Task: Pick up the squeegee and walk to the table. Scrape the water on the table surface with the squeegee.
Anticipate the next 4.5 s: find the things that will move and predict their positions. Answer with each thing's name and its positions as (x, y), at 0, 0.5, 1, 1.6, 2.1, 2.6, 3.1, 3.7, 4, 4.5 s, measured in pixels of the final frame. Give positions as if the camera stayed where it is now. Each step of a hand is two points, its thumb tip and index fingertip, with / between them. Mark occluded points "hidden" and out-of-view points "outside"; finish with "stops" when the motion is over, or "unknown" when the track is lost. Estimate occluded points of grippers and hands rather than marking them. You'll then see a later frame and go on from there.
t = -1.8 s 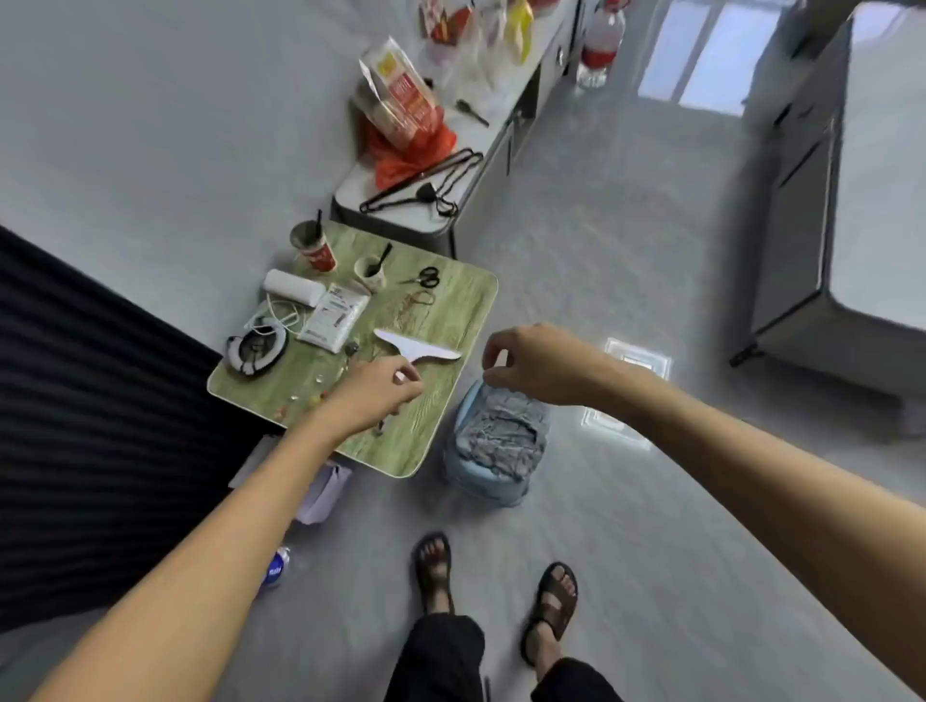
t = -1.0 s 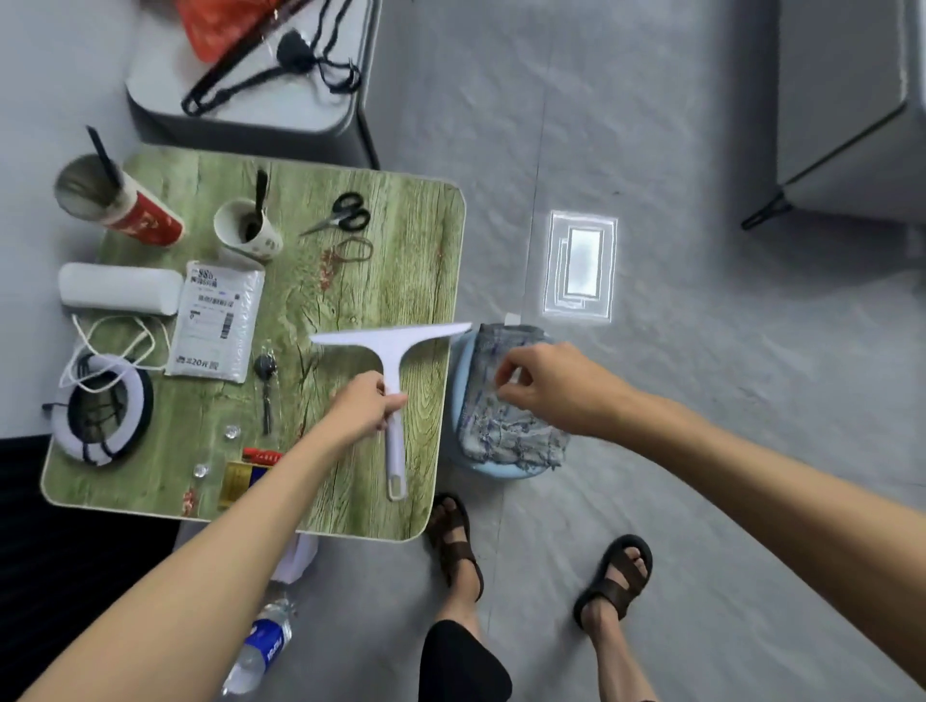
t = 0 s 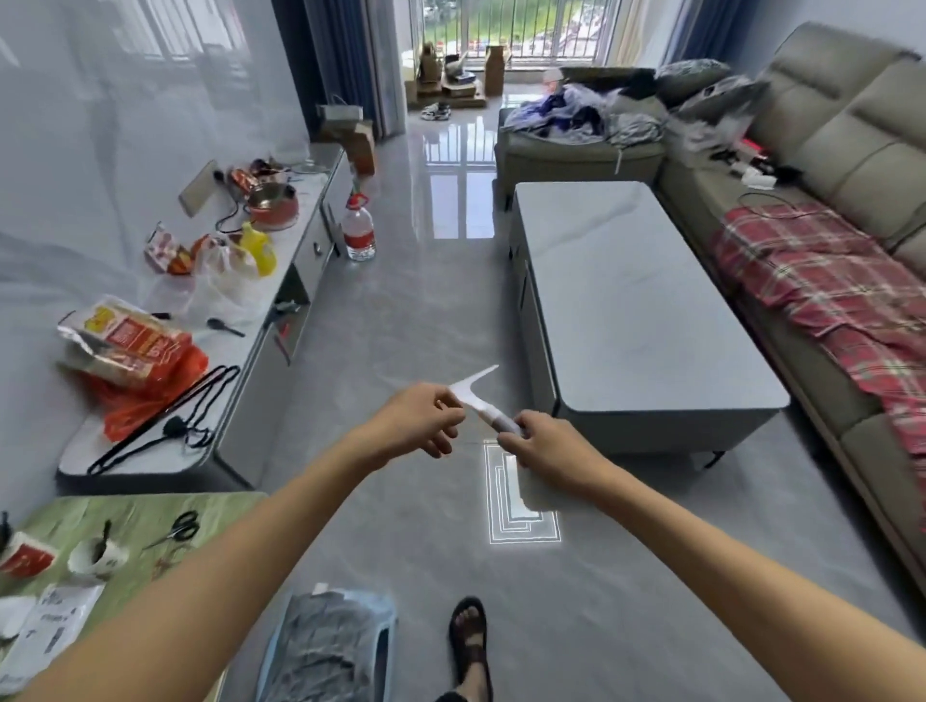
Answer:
white squeegee: (472, 398) (541, 267) (531, 165) (524, 121) (539, 142) (520, 170) (531, 178) (539, 177) (522, 176) (574, 186)
left hand: (460, 412)/(462, 418) (505, 254)/(499, 254) (506, 154)/(502, 160) (499, 113)/(497, 114) (510, 131)/(505, 134) (515, 175)/(519, 176) (519, 181)/(524, 180) (520, 178)/(523, 179) (520, 176)/(522, 177) (534, 176)/(534, 175)
right hand: (504, 437)/(515, 448) (566, 279)/(576, 292) (548, 179)/(553, 186) (534, 129)/(536, 138) (543, 146)/(545, 154) (524, 176)/(527, 177) (537, 183)/(538, 189) (542, 179)/(542, 189) (527, 178)/(529, 188) (579, 190)/(578, 199)

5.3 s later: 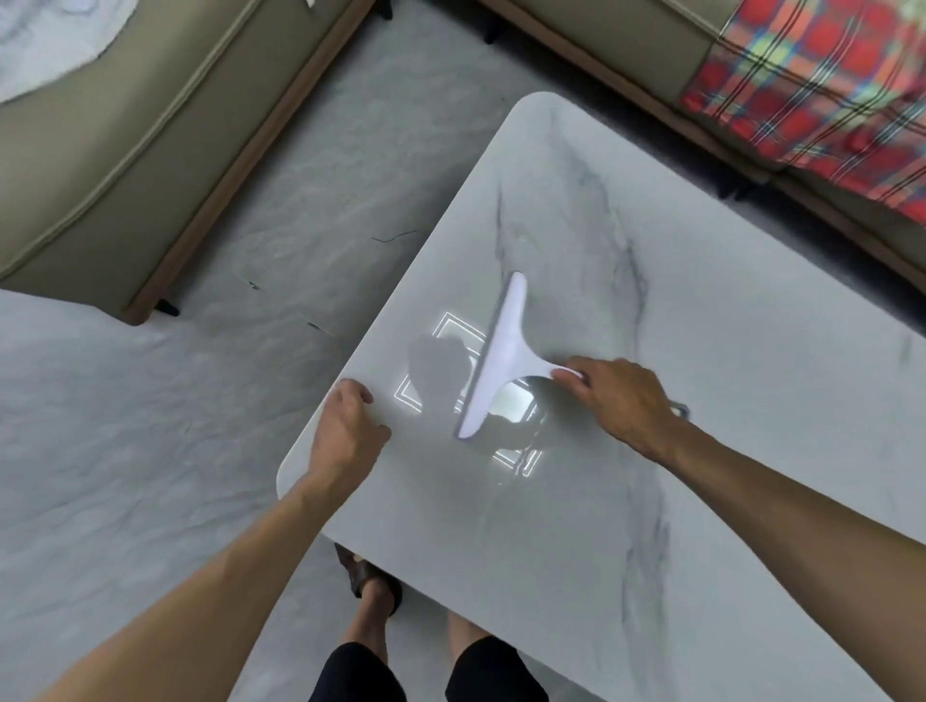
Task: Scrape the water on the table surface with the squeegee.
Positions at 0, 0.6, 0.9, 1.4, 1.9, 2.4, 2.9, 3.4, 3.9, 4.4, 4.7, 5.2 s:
white squeegee: (524, 363) (451, 242) (554, 300) (615, 203) (622, 236) (628, 166) (722, 307) (837, 261) (792, 451) (745, 251) (688, 415) (735, 352)
left hand: (384, 428)/(371, 401) (387, 409)/(378, 371) (415, 390)/(394, 363) (503, 361)/(452, 282) (501, 361)/(451, 282) (504, 361)/(451, 283) (504, 360)/(461, 283) (535, 367)/(531, 313) (541, 367)/(538, 312) (539, 376)/(534, 314) (516, 386)/(519, 332) (436, 485)/(426, 429)
right hand: (569, 372)/(591, 393) (485, 249)/(520, 277) (584, 312)/(610, 340) (637, 220)/(642, 234) (658, 268)/(651, 256) (652, 196)/(643, 174) (747, 363)/(743, 329) (846, 297)/(835, 276) (807, 499)/(797, 467) (741, 302)/(729, 269) (716, 481)/(707, 433) (728, 382)/(706, 366)

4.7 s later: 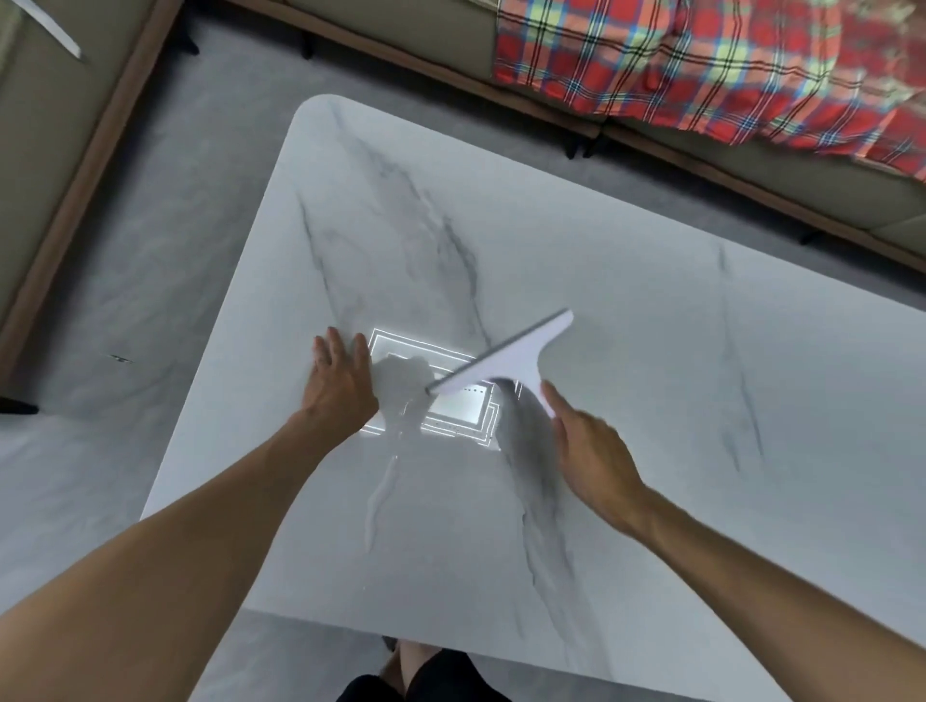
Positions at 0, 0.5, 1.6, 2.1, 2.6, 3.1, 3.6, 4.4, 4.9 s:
white squeegee: (524, 369) (537, 298) (293, 629) (516, 545) (334, 635) (326, 604) (362, 568) (448, 666) (684, 595)
left hand: (358, 387)/(352, 332) (297, 509)/(277, 456) (226, 591)/(223, 539) (283, 594)/(267, 541) (277, 622)/(270, 568) (193, 614)/(197, 604) (241, 614)/(235, 575) (380, 642)/(378, 596) (484, 637)/(475, 590)
right hand: (560, 424)/(545, 380) (537, 328)/(521, 318) (339, 628)/(312, 610) (568, 548)/(533, 530) (379, 631)/(353, 610) (363, 601)/(329, 581) (414, 571)/(377, 551) (486, 666)/(457, 645) (731, 603)/(697, 580)

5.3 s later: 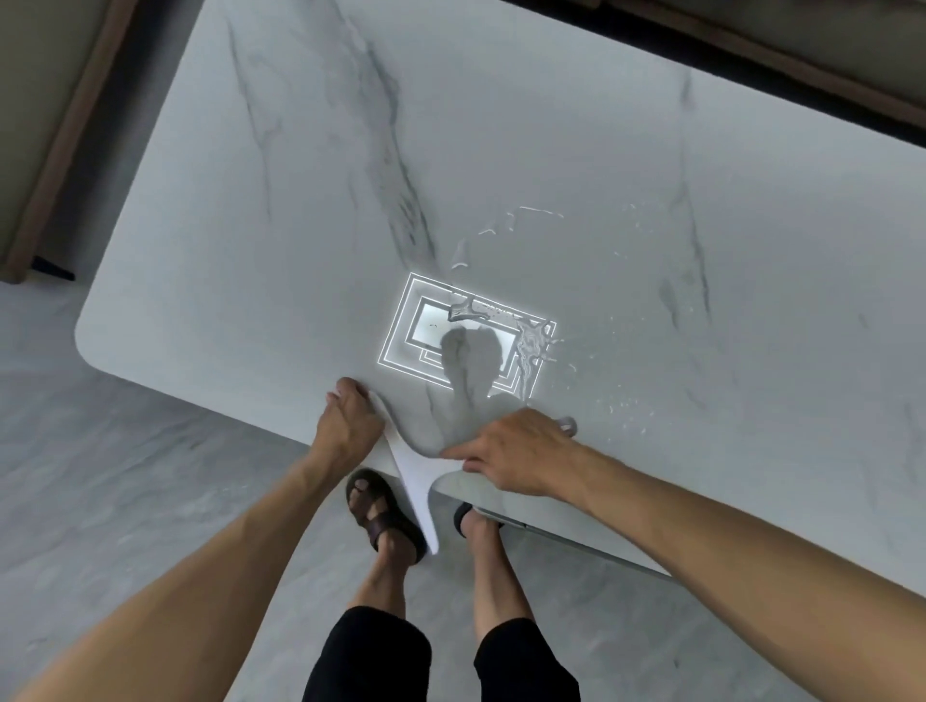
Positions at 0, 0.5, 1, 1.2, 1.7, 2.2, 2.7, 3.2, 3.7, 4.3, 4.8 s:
white squeegee: (425, 468) (625, 388) (362, 448) (399, 382) (603, 311) (371, 364) (641, 245) (543, 17) (654, 146) (714, 72) (785, 183)
left hand: (356, 416)/(358, 403) (377, 415)/(369, 397) (303, 430)/(304, 412) (316, 427)/(318, 405) (396, 349)/(386, 333) (305, 312)/(303, 288) (454, 242)/(440, 190) (492, 257)/(475, 196) (493, 250)/(475, 198) (493, 250)/(473, 199) (508, 232)/(483, 193)
right hand: (466, 459)/(443, 449) (681, 381)/(645, 368) (399, 432)/(380, 428) (446, 368)/(428, 362) (662, 312)/(630, 300) (419, 338)/(397, 336) (698, 261)/(676, 246) (570, 41)/(554, 23) (697, 179)/(681, 153) (737, 101)/(731, 86) (822, 203)/(816, 186)

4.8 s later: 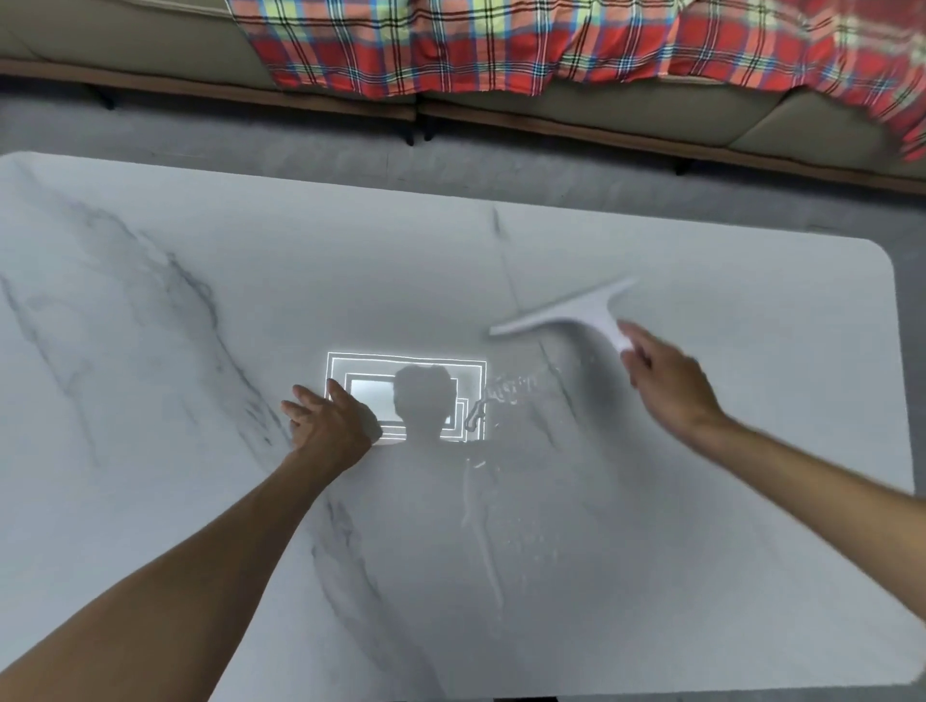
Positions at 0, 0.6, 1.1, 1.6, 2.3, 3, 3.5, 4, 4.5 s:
white squeegee: (595, 314) (649, 371) (685, 235) (650, 407) (510, 424) (435, 678) (532, 592) outside outside
left hand: (359, 418)/(326, 379) (480, 404)/(436, 364) (476, 398)/(439, 364) (457, 424)/(437, 391) (412, 606)/(394, 555) (345, 695)/(328, 657) (416, 692)/(401, 642) outside outside
right hand: (627, 334)/(621, 309) (678, 421)/(666, 386) (703, 262)/(678, 259) (675, 424)/(655, 394) (556, 458)/(531, 424) (479, 679)/(446, 655) (587, 593)/(555, 573) (386, 693)/(357, 672) outside/(168, 690)

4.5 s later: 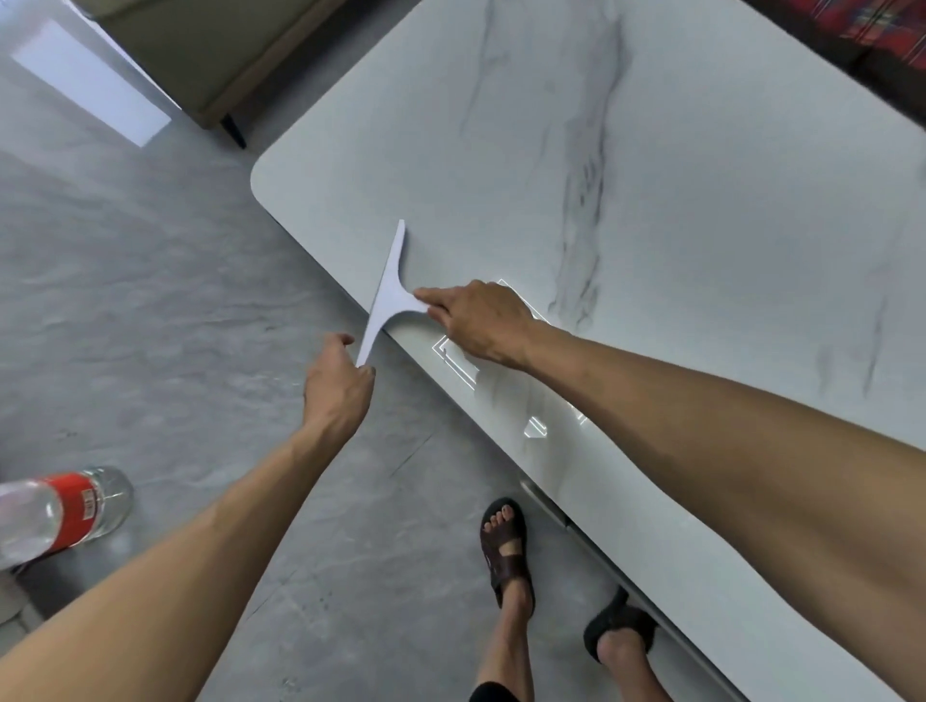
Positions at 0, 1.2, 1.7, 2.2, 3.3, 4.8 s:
white squeegee: (399, 300) (923, 613) (696, 591) outside outside outside
left hand: (358, 367)/(346, 337) (637, 499)/(638, 468) (640, 543)/(640, 509) (667, 564)/(662, 530) (665, 554)/(655, 529) (829, 476)/(798, 385)
right hand: (434, 304)/(420, 297) outside (754, 627)/(726, 585) outside outside outside

